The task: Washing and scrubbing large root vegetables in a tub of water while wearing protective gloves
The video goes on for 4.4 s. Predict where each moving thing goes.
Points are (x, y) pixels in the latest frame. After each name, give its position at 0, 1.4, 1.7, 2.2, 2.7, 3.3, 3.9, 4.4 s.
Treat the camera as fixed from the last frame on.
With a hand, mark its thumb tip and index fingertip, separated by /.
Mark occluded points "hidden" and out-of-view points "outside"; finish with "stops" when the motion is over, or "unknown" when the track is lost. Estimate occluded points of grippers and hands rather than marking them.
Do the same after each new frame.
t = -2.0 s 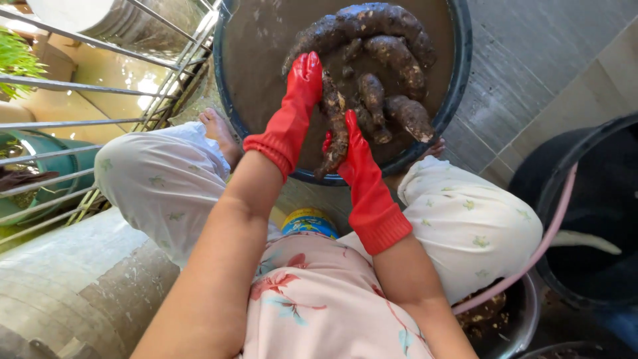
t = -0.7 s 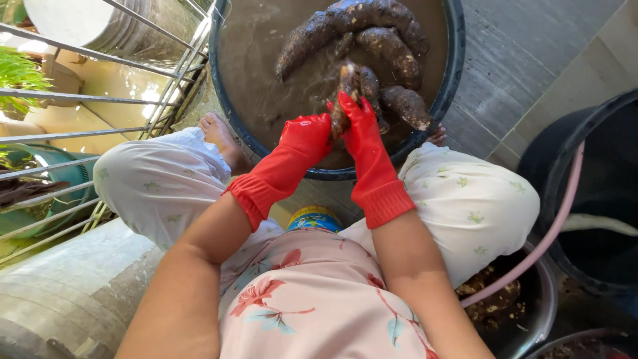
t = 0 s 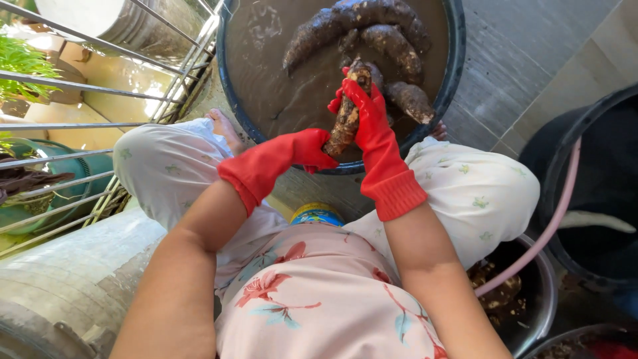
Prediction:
curved mottled brown root: (348, 112) (327, 92) (329, 81) (303, 100) (338, 106) (327, 104) (331, 116) (374, 82)
left hand: (336, 168)/(324, 166) (274, 101)/(298, 109) (312, 112)/(302, 94) (302, 113)/(300, 124) (326, 123)/(328, 136) (318, 126)/(323, 128) (324, 130)/(325, 126) (285, 101)/(284, 90)
right hand: (345, 83)/(347, 70) (383, 81)/(371, 74) (371, 79)/(374, 59) (359, 132)/(358, 116) (335, 143)/(337, 121) (327, 124)/(326, 129) (330, 121)/(326, 130) (385, 91)/(388, 97)

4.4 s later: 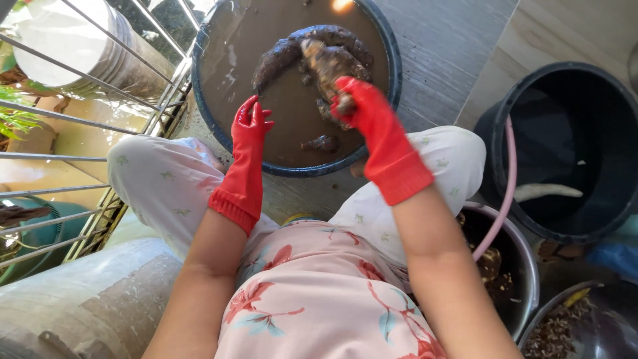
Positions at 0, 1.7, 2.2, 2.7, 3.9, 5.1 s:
left hand: (256, 104)/(255, 96) (265, 120)/(262, 114) (270, 126)/(269, 120) (273, 130)/(272, 125) (275, 133)/(273, 127) (271, 138)/(256, 137)

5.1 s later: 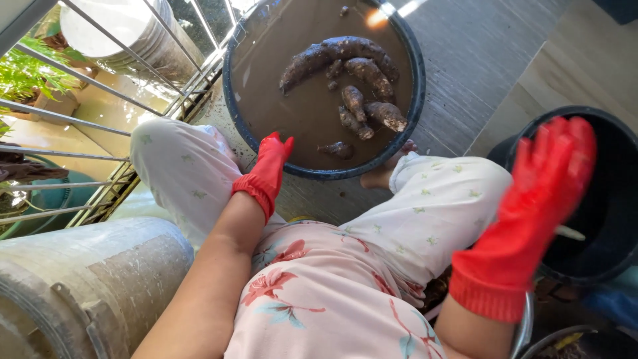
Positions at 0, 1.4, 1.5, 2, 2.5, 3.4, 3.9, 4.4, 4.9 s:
round dark plastic wash tub: (324, 82) (322, 76) (322, 76) (321, 74) stops
left hand: (292, 137)/(277, 134) (299, 147)/(292, 168) (299, 147)/(293, 166) (301, 154)/(292, 169) (297, 150)/(290, 164) (296, 154)/(291, 166) (299, 159)/(294, 171) (294, 150)/(288, 164) (300, 149)/(291, 167)
right hand: (576, 149)/(575, 125) (388, 130)/(376, 141) (391, 131)/(380, 143) (383, 121)/(388, 137) (385, 124)/(390, 132) (386, 127)/(383, 125) (386, 134)/(379, 130) (383, 134)/(388, 143) (391, 129)/(388, 141)

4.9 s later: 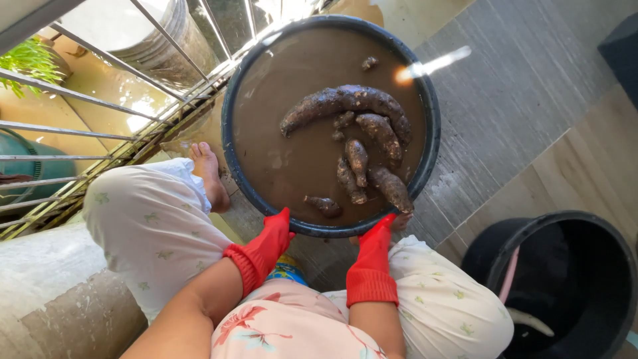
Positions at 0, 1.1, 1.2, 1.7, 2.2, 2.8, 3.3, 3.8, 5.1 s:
long thick dark curved root: (347, 97) (349, 93) (347, 95) (329, 108) (299, 86) (294, 65) (279, 108) stops
short brown root with pale cut tip: (392, 189) (379, 183) (377, 185) (381, 186) (381, 188) (379, 184) (380, 180) (360, 186) (324, 179)
left hand: (289, 208)/(276, 220) (320, 139)/(298, 127) (320, 144)/(297, 136) (294, 145)/(297, 166) (261, 137)/(236, 132) (273, 110)/(252, 91) (274, 137)/(275, 110) (299, 171)/(290, 151) (315, 148)/(324, 145)
right hand: (389, 208)/(384, 214) (373, 188)/(387, 187) (371, 188)/(386, 187) (372, 185)/(387, 185) (373, 185)/(390, 185) (373, 185)/(389, 184) (375, 183)/(390, 183) (343, 191)/(370, 182) (297, 191)/(323, 167)

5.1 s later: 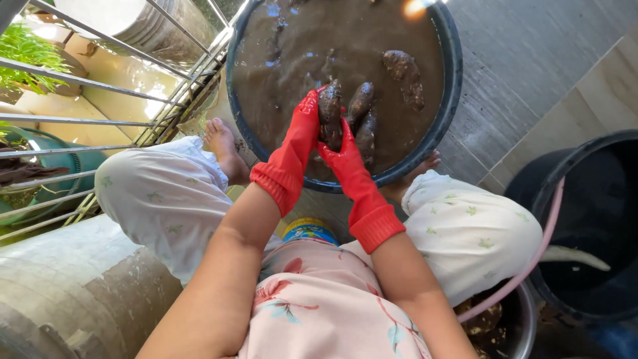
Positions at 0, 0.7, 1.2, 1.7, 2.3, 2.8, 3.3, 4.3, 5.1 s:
short brown root with pale cut tip: (330, 115) (324, 138) (319, 140) (331, 124) (317, 133) (320, 143) (315, 144) (328, 107) (349, 115)
left hand: (321, 90)/(331, 87) (329, 88)/(330, 86) (307, 101)/(307, 97) (340, 122)/(338, 114) (321, 92)/(322, 97) (323, 112)/(320, 102) (318, 112)/(324, 116) (343, 109)/(332, 107) (351, 146)/(334, 126)
right hand: (310, 141)/(334, 112) (310, 171)/(312, 157) (323, 168)/(329, 147) (340, 144)/(332, 136) (305, 171)/(310, 147) (317, 163)/(323, 144) (307, 180)/(312, 157) (328, 138)/(330, 121) (344, 96)/(363, 90)

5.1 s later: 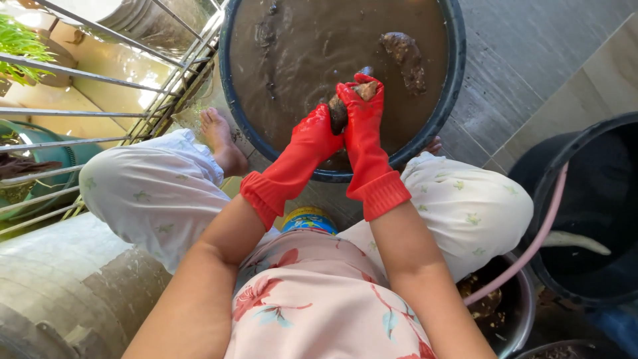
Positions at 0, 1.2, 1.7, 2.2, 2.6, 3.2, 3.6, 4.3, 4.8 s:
short brown root with pale cut tip: (345, 106) (343, 103) (337, 119) (330, 111) (326, 109) (330, 112) (329, 109) (345, 118) (336, 110)
left hand: (347, 138)/(329, 116) (313, 80)/(318, 85) (302, 79)/(301, 68) (335, 116)/(341, 108) (343, 95)/(310, 70) (337, 68)/(329, 70) (334, 83)/(302, 60) (295, 82)/(298, 80) (347, 129)/(351, 125)
right hand: (339, 86)/(359, 79) (367, 83)/(379, 92) (323, 141)/(332, 126) (326, 124)/(334, 112) (310, 136)/(332, 109) (323, 135)/(329, 120) (332, 112)/(336, 105) (361, 115)/(345, 129) (356, 116)/(346, 120)

